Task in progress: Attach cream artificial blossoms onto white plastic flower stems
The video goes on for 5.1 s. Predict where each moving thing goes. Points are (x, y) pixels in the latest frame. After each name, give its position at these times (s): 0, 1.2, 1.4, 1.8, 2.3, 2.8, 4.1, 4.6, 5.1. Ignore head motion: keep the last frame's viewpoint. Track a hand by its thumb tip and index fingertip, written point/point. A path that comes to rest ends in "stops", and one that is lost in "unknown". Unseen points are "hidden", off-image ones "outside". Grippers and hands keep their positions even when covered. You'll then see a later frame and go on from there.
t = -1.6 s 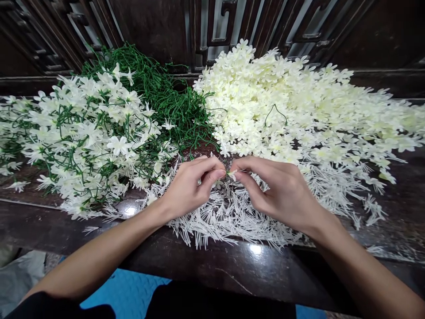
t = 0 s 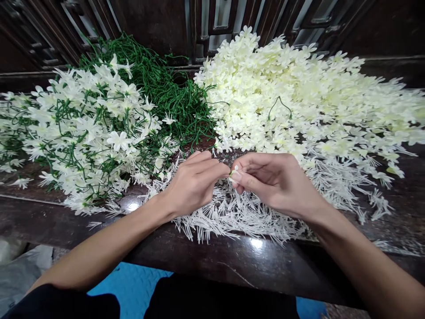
green forked plastic stem: hidden hidden hidden hidden hidden hidden (220, 157) (205, 157) (213, 146)
green forked plastic stem: hidden hidden hidden hidden hidden hidden (235, 160) (256, 122) hidden
left hand: (215, 170)/(229, 180) (160, 110)/(147, 67) (196, 151)/(207, 143) (196, 154)/(197, 148) (194, 150)/(190, 125) (201, 146)/(203, 131) (216, 151)/(214, 153) (206, 139)/(207, 136) (215, 148)/(212, 134)
right hand: (232, 181)/(234, 185) (246, 148)/(244, 149) (245, 150)/(243, 151) (249, 146)/(246, 147) (249, 147)/(243, 148) (248, 148)/(242, 149) (250, 153)/(241, 155) (273, 128)/(265, 122) (263, 151)/(261, 140)

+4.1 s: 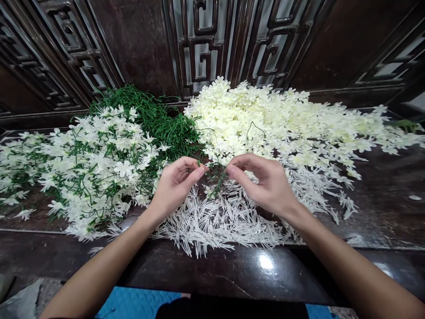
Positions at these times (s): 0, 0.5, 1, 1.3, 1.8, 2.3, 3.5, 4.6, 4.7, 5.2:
green forked plastic stem: (208, 175) (197, 176) (201, 167) (201, 167) hidden hidden hidden hidden hidden hidden
green forked plastic stem: (220, 177) (233, 147) hidden hidden hidden hidden hidden hidden hidden hidden
cream blossom: hidden hidden hidden hidden (240, 168) (223, 185) (213, 180) stops
white plastic stamen: hidden hidden hidden hidden hidden hidden (223, 196) (221, 182) stops
left hand: (205, 171)/(203, 172) (196, 162)/(197, 160) (204, 169)/(201, 158) (204, 170)/(204, 160) (206, 175)/(212, 168) (217, 184)/(220, 173) (216, 181)/(213, 176) (217, 186)/(218, 181) stops
right hand: (230, 171)/(224, 173) (245, 151)/(239, 146) (245, 167)/(243, 158) (247, 164)/(245, 161) (243, 173)/(240, 170) (229, 191)/(223, 180) (227, 199)/(224, 201) (227, 186)/(230, 185) (227, 185)/(230, 185) (223, 188)/(225, 184)

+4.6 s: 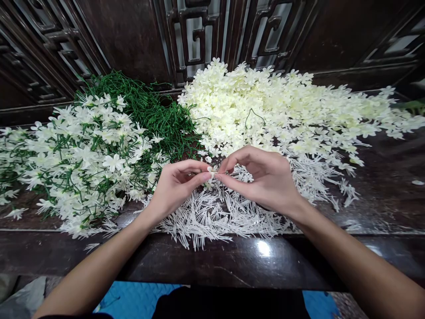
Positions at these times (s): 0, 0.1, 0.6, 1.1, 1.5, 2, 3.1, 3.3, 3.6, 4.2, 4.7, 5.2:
green forked plastic stem: hidden hidden hidden hidden hidden (206, 162) (212, 175) (212, 175) (213, 174) (210, 177) stops
cream blossom: (211, 173) (212, 173) (211, 173) (212, 174) (213, 173) (223, 163) (218, 175) (217, 175) (217, 175) (214, 178) stops
left hand: (213, 178)/(214, 173) (212, 177)/(214, 173) (211, 175)/(213, 171) (212, 175)/(212, 172) (212, 176)/(212, 172) (204, 166)/(208, 162) (211, 176)/(213, 178) (210, 177)/(214, 177) (209, 176)/(215, 176) (208, 177)/(211, 184) stops
right hand: (223, 178)/(226, 177) (223, 177)/(226, 177) (219, 180)/(220, 175) (220, 181)/(219, 173) (216, 177)/(211, 177) (223, 164)/(224, 167) (220, 175)/(217, 178) (221, 176)/(218, 181) (221, 176)/(216, 181) (220, 177)/(218, 186) (217, 181)/(214, 187) (217, 180)/(214, 183)

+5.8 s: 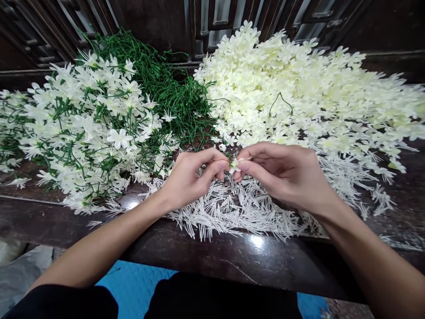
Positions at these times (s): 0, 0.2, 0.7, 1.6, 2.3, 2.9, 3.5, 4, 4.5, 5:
green forked plastic stem: (229, 163) (228, 162) (229, 165) (230, 161) (192, 134) (204, 150) (203, 140) (202, 135) (202, 153) (205, 157)
cream blossom: (234, 166) (233, 163) (232, 169) (236, 159) (181, 120) (194, 118) (205, 116) (203, 115) (212, 119) (217, 123)
cream blossom: hidden hidden hidden hidden hidden (221, 149) (218, 152) (219, 150) (222, 152) (225, 157)
white plastic stamen: hidden hidden hidden hidden hidden hidden hidden (223, 180) (231, 168) (235, 161)
left hand: (229, 164)/(228, 174) (228, 164)/(227, 174) (228, 167)/(227, 176) (226, 165)/(230, 166) (211, 139)/(196, 142) (222, 159)/(223, 154) (221, 152)/(218, 149) (216, 150)/(220, 148) (224, 161)/(226, 146) (227, 165)/(231, 151)
right hand: (236, 169)/(234, 171) (236, 174)/(234, 171) (237, 168)/(236, 176) (238, 163)/(236, 164) (225, 185)/(221, 181) (233, 169)/(230, 164) (223, 185)/(224, 182) (230, 185)/(221, 184) (239, 174)/(231, 171) (242, 167)/(237, 165)

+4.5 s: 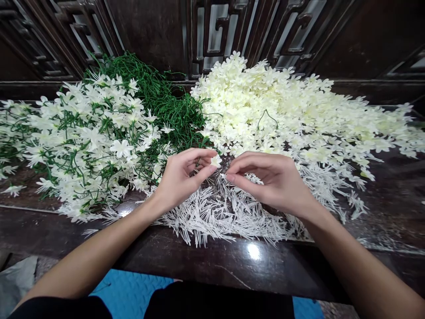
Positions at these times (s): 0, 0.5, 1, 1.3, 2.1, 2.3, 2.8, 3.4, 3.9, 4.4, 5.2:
green forked plastic stem: (199, 162) (201, 166) hidden hidden (203, 166) (200, 164) (210, 167) (216, 167) (219, 172) (221, 172) (221, 175)
cream blossom: (207, 133) (211, 136) (213, 137) (212, 136) (210, 137) (210, 140) (210, 146) (210, 153) (197, 148) (197, 147) (194, 150)
cream blossom: (216, 161) (219, 166) (223, 168) (223, 168) (228, 174) (236, 165) (230, 170) (234, 169) (228, 174) (226, 175) (225, 177)
white plastic stamen: (224, 176) (227, 170) (227, 168) (226, 169) hidden hidden hidden hidden hidden hidden hidden
left hand: (218, 169)/(219, 157) (221, 173)/(224, 161) (221, 171)/(229, 162) (222, 173)/(227, 161) (222, 176)/(225, 162) (219, 171)/(219, 155) (223, 175)/(221, 164) (220, 174)/(221, 172) (223, 177)/(221, 172) (221, 171)/(222, 176) (224, 176)/(223, 179)
right hand: (231, 181)/(224, 179) (233, 175)/(229, 173) (233, 172)/(229, 171) (230, 174)/(229, 173) (228, 179)/(229, 176) (233, 171)/(231, 162) (230, 174)/(228, 172) (234, 171)/(233, 174) (228, 176)/(224, 180) (231, 175)/(224, 180) (235, 175)/(222, 183)

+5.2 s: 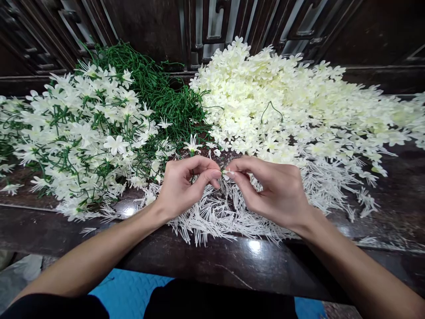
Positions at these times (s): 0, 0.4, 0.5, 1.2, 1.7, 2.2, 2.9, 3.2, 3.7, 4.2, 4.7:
green forked plastic stem: (221, 172) (219, 175) (220, 175) (167, 118) hidden hidden hidden hidden hidden hidden hidden
cream blossom: (193, 145) (192, 149) (195, 150) (141, 106) hidden hidden hidden hidden hidden hidden hidden
cream blossom: (226, 175) (224, 178) (224, 179) (185, 112) hidden hidden hidden hidden hidden hidden hidden
green branched plastic stem: hidden hidden hidden hidden (193, 147) (202, 149) (221, 160) (224, 171) (222, 167) (221, 183) (241, 170)
left hand: (225, 173)/(224, 177) (221, 175)/(223, 178) (218, 175)/(223, 178) (178, 129)/(169, 124) (187, 135)/(188, 123) (199, 157)/(203, 150) (212, 165)/(219, 158) (219, 171)/(224, 169) (222, 174)/(222, 173) (217, 174)/(220, 176) (217, 174)/(223, 169)
right hand: (236, 173)/(222, 181) (230, 176)/(222, 184) (227, 178)/(221, 186) (252, 139)/(241, 135) (228, 163)/(225, 154) (232, 161)/(228, 152) (231, 171)/(226, 157) (225, 182)/(220, 166) (227, 178)/(218, 163) (226, 184)/(221, 180) (226, 179)/(225, 162)

